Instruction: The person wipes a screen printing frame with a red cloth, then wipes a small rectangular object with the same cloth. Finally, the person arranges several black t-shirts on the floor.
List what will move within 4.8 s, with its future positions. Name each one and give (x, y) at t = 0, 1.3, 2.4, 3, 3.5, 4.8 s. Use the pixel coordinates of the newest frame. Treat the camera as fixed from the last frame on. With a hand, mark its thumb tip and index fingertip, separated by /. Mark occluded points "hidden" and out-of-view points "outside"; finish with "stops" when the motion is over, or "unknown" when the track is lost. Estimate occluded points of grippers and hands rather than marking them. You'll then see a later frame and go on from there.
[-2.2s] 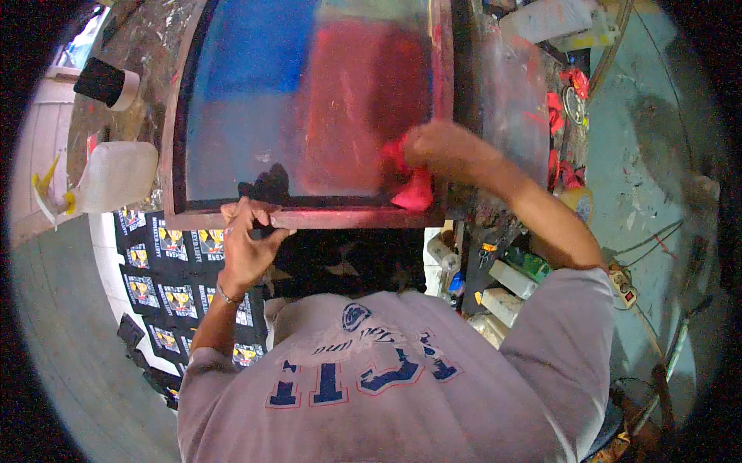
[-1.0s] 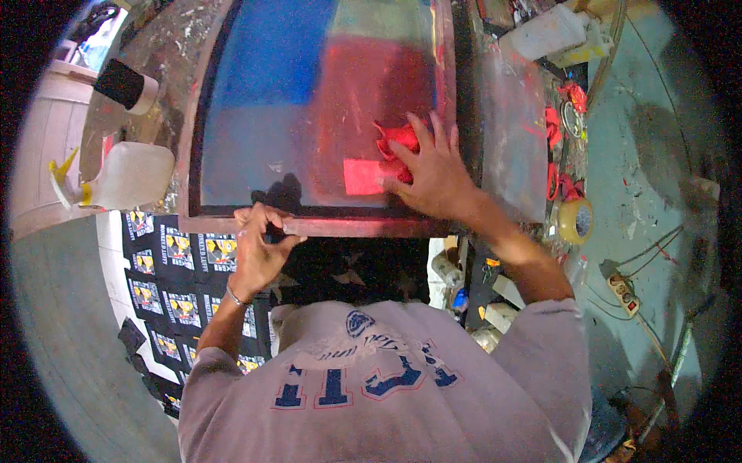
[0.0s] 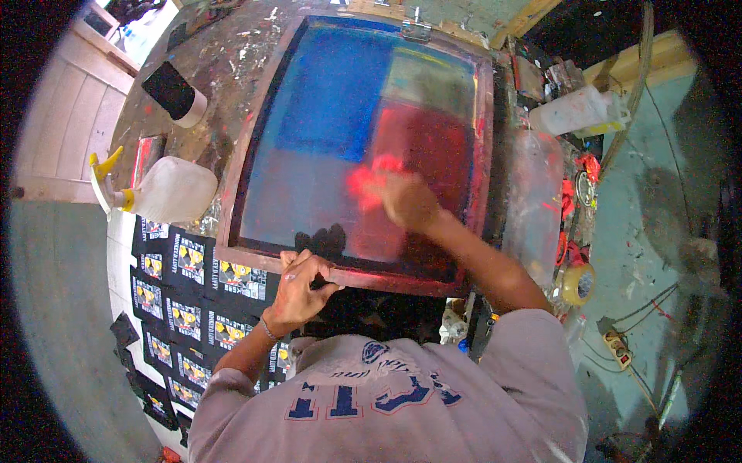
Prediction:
wooden screen printing frame: (365, 156) (365, 156) (365, 156) (370, 132) outside outside
large red cloth: (373, 182) (415, 116) (427, 158) (635, 284) hidden outside
left hand: (336, 285)/(324, 275) (330, 280)/(310, 272) (328, 286)/(307, 277) (316, 272)/(292, 233) unknown
right hand: (383, 194)/(363, 187) (429, 145)/(407, 129) (431, 153)/(427, 147) (609, 284)/(617, 253) unknown

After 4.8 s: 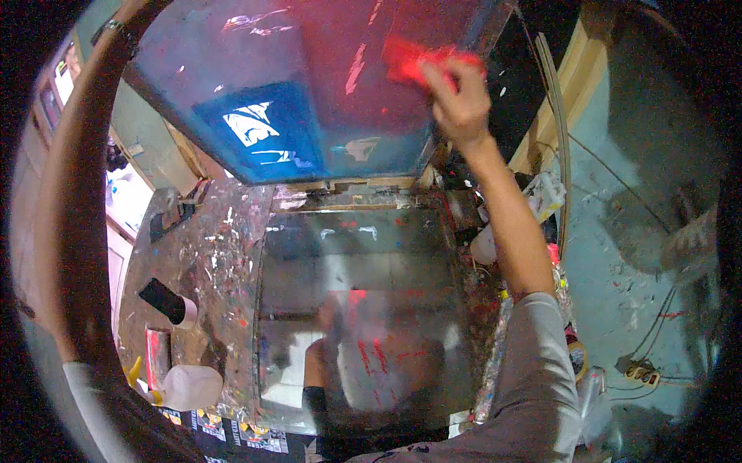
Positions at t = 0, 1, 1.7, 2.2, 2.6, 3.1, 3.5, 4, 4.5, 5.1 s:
wooden screen printing frame: (313, 75) (333, 74) hidden hidden hidden (320, 74) (317, 86) (349, 135) (351, 172) (332, 293)
large red cloth: (427, 64) (367, 136) hidden hidden (412, 61) (412, 90) (384, 114) (337, 264) (390, 393) (415, 368)
ink-stained clear plastic sheet: (377, 353) (377, 353) (377, 353) (377, 353) (377, 353) (377, 353) (377, 353) (377, 353) (418, 344) (448, 372)
right hand: (442, 89)/(420, 63) (384, 146)/(367, 131) (346, 72)/(329, 61) unknown

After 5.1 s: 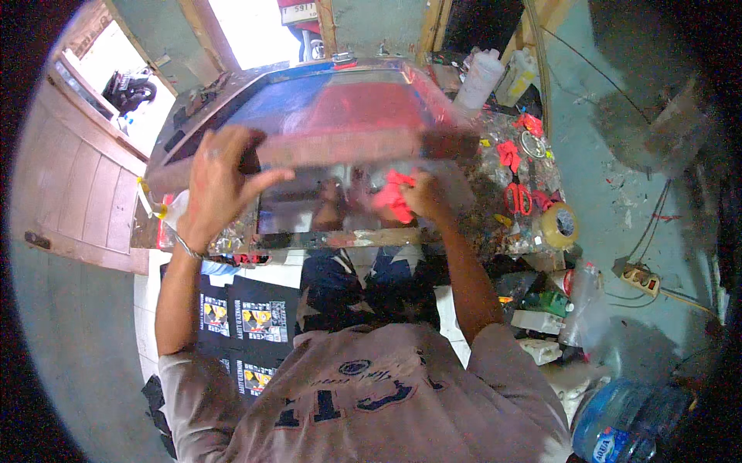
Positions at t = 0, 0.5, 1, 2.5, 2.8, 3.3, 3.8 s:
wooden screen printing frame: (319, 110) (329, 168) stops
large red cloth: (395, 194) (511, 204) (482, 180) (506, 206) stops
small red cloth: (508, 155) hidden hidden (503, 156) (507, 145) (526, 131) (359, 167)
squeegee with red blade: (166, 227) (166, 227) (166, 227) (166, 227) (154, 222) (156, 326) (264, 263)
ink-stained clear plastic sheet: (423, 189) (430, 167) stops
left hand: (290, 177)/(259, 137) (327, 261)/(314, 240) (221, 286)/(220, 282) (154, 255)/(157, 254) (152, 260)/(150, 253) (144, 358)/(145, 346) (236, 295)/(237, 284)
right hand: (405, 191)/(412, 184) (526, 205)/(525, 198) (497, 183)/(502, 161) (508, 170)/(504, 149) (511, 153)/(508, 144) (527, 139)/(537, 132) (372, 172)/(372, 154)

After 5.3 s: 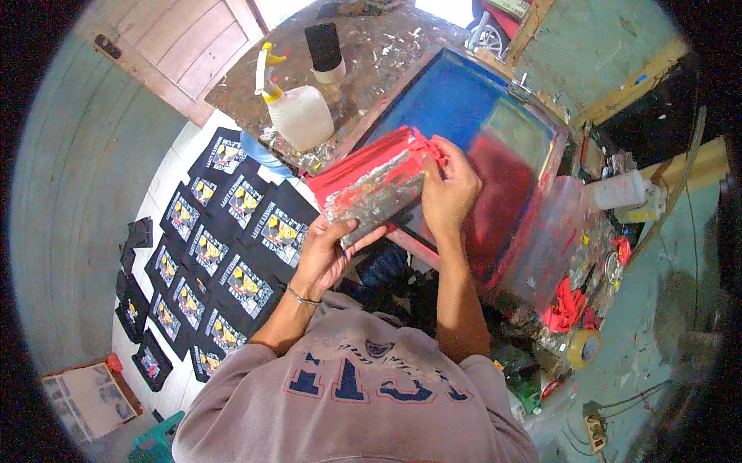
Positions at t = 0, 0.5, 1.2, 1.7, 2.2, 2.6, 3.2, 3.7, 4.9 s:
small red cloth: (432, 150) (419, 141) (445, 125) (441, 127) (450, 111) (438, 116) (411, 128) (357, 137) (410, 105)
squeegee with red blade: (371, 185) (382, 179) (398, 162) (400, 166) (397, 155) (388, 157) (378, 161) (383, 155) (366, 141)
left hand: (354, 222)/(360, 196) (361, 216)/(367, 187) (374, 192)/(381, 168) (379, 200)/(388, 175) (377, 193)/(384, 169) (367, 201)/(373, 175) (368, 199)/(374, 175) (366, 194)/(371, 174) (322, 181)/(354, 145)
right hand: (430, 152)/(435, 139) (421, 151)/(418, 138) (445, 127)/(444, 110) (441, 136)/(444, 121) (448, 125)/(450, 109) (434, 125)/(434, 114) (400, 140)/(405, 127) (366, 140)/(366, 129) (413, 103)/(409, 94)

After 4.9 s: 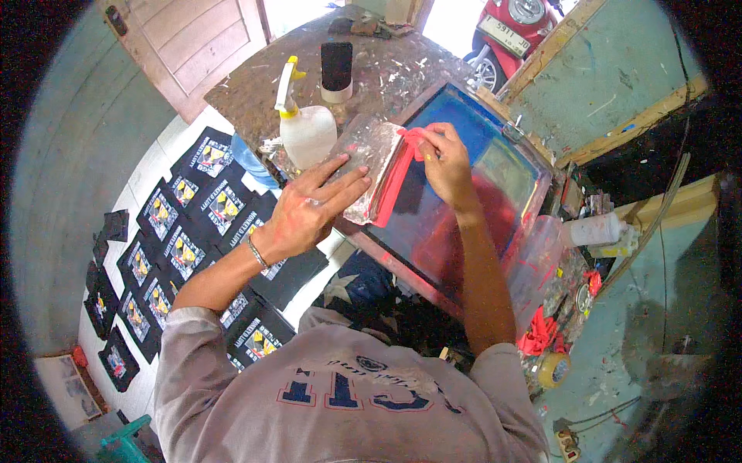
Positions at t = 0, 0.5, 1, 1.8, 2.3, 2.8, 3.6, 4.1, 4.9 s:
small red cloth: (417, 141) (391, 184) (412, 142) (505, 161) (555, 414) (519, 382) (523, 369) (524, 368) (499, 380)
squeegee with red blade: (373, 171) (372, 158) (370, 152) (409, 118) (530, 368) (504, 360) stops
left hand: (329, 207)/(367, 178) (334, 195)/(366, 171) (336, 185)/(368, 157) (365, 156)/(389, 125) (501, 364)/(526, 370) (477, 358)/(500, 362) (472, 354)/(498, 361) (476, 358)/(501, 361) (477, 360)/(500, 363)
right hand: (421, 140)/(418, 130) (399, 187)/(393, 173) (415, 142)/(408, 129) (517, 175)/(513, 157) (551, 424)/(561, 415) (519, 383)/(526, 380) (521, 373)/(527, 368) (519, 373)/(526, 370) (499, 382)/(506, 380)

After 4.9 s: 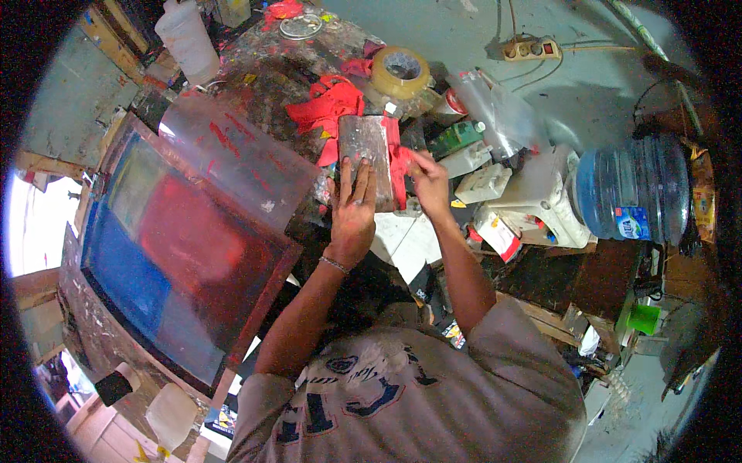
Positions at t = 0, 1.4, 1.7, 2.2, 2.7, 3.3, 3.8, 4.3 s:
small red cloth: (402, 159) (395, 205) (397, 169) (387, 143) (385, 132) (385, 117) (381, 125) (383, 118)
right hand: (405, 159)/(404, 147) (399, 203)/(399, 192) (396, 177)/(399, 161) (392, 148)/(390, 136) (393, 137)/(387, 126) (393, 120)/(388, 108) (394, 135)/(378, 125) (392, 119)/(385, 112)

